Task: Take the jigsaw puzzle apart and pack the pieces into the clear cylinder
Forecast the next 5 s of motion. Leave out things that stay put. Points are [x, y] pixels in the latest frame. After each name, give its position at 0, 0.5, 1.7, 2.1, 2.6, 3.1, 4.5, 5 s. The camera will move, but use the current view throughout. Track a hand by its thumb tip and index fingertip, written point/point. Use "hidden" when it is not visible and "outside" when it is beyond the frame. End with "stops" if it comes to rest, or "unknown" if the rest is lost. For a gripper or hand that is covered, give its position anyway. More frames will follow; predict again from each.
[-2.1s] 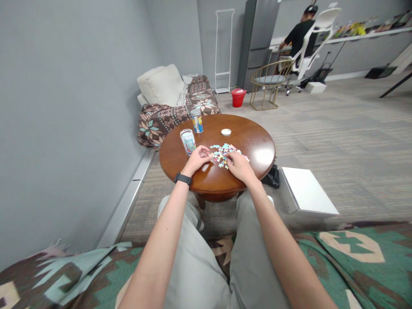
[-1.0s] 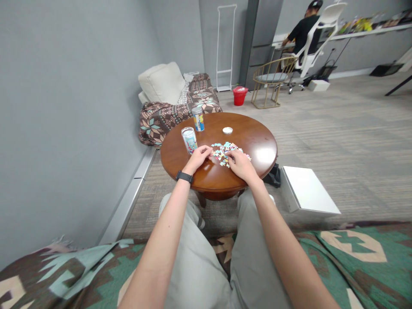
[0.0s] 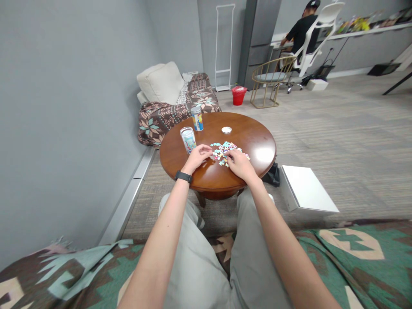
right hand: [228, 158]/[223, 158] [228, 158]/[223, 158] [228, 158]/[223, 158] [226, 159]/[222, 160] [222, 165]/[219, 165] [221, 166]/[220, 167] [220, 169]/[219, 168] [227, 162]/[223, 162]

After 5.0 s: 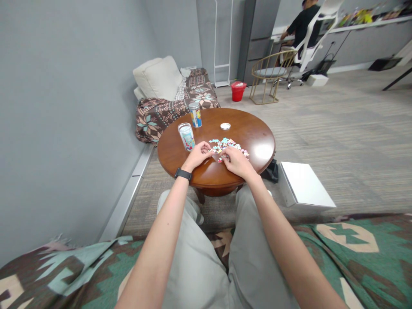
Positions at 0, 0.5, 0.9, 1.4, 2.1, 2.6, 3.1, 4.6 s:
left hand: [215, 154]/[210, 150] [212, 151]/[210, 149] [212, 151]/[211, 151] [212, 153]/[208, 150] [213, 153]/[211, 151] [211, 144]/[210, 149] [210, 145]/[207, 148] [213, 153]/[208, 152]

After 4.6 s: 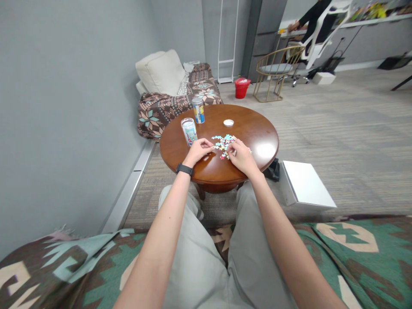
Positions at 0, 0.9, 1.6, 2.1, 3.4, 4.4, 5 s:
clear plastic cylinder with printed label: [189, 130] [189, 130] [189, 130] [189, 130] [207, 138] [220, 143] [202, 138]
colorful jigsaw puzzle pieces: [225, 144] [226, 143] [226, 145] [226, 146] [226, 147] [231, 153] [226, 143]
left hand: [215, 149]/[210, 148] [214, 139]/[211, 146] [218, 150]/[214, 146] [207, 144]/[208, 142] [212, 146]/[207, 138] [219, 152]/[217, 138] [207, 139]/[203, 136]
right hand: [230, 151]/[227, 153] [227, 150]/[223, 151] [236, 148]/[230, 144] [232, 148]/[237, 140] [234, 142]/[231, 145] [237, 142]/[231, 140] [218, 160]/[212, 155]

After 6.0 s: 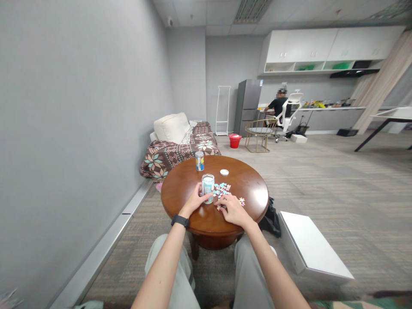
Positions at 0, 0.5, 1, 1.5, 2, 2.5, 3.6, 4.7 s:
right hand: [222, 208]/[215, 207] [221, 208]/[217, 209] [221, 208]/[219, 207] [223, 204]/[220, 208] [227, 197]/[221, 194] [233, 200]/[226, 196] [225, 201]/[219, 201] [229, 197]/[225, 199]

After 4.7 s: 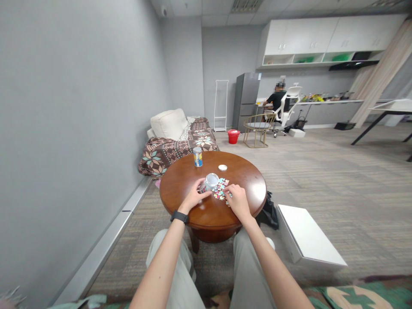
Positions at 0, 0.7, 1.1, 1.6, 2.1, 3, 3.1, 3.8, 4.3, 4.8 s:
right hand: [227, 192]/[224, 194] [230, 193]/[223, 189] [229, 194]/[219, 184] [219, 199]/[219, 194] [220, 197]/[221, 198] [218, 200]/[218, 199] [218, 200]/[218, 200] [221, 201]/[219, 204] [221, 198]/[217, 200] [214, 208]/[214, 210]

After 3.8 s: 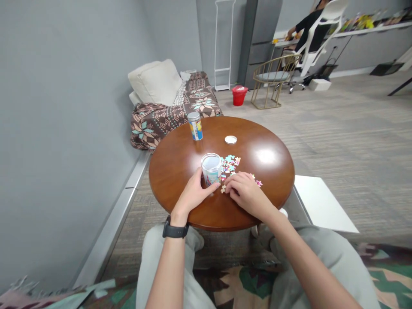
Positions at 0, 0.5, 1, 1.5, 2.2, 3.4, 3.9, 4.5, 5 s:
clear plastic cylinder with printed label: [212, 170] [212, 170] [211, 169] [217, 178] [214, 170] [221, 178] [220, 179] [211, 168] [210, 169]
colorful jigsaw puzzle pieces: [232, 168] [231, 167] [236, 176] [236, 176] [236, 176] [241, 182] [241, 182] [239, 176] [235, 172]
right hand: [231, 188]/[227, 193] [230, 186]/[225, 189] [221, 200]/[221, 203] [233, 171]/[226, 171] [238, 185]/[236, 177] [240, 170]/[232, 171] [237, 173]/[227, 172] [247, 192]/[247, 179] [243, 182]/[243, 181]

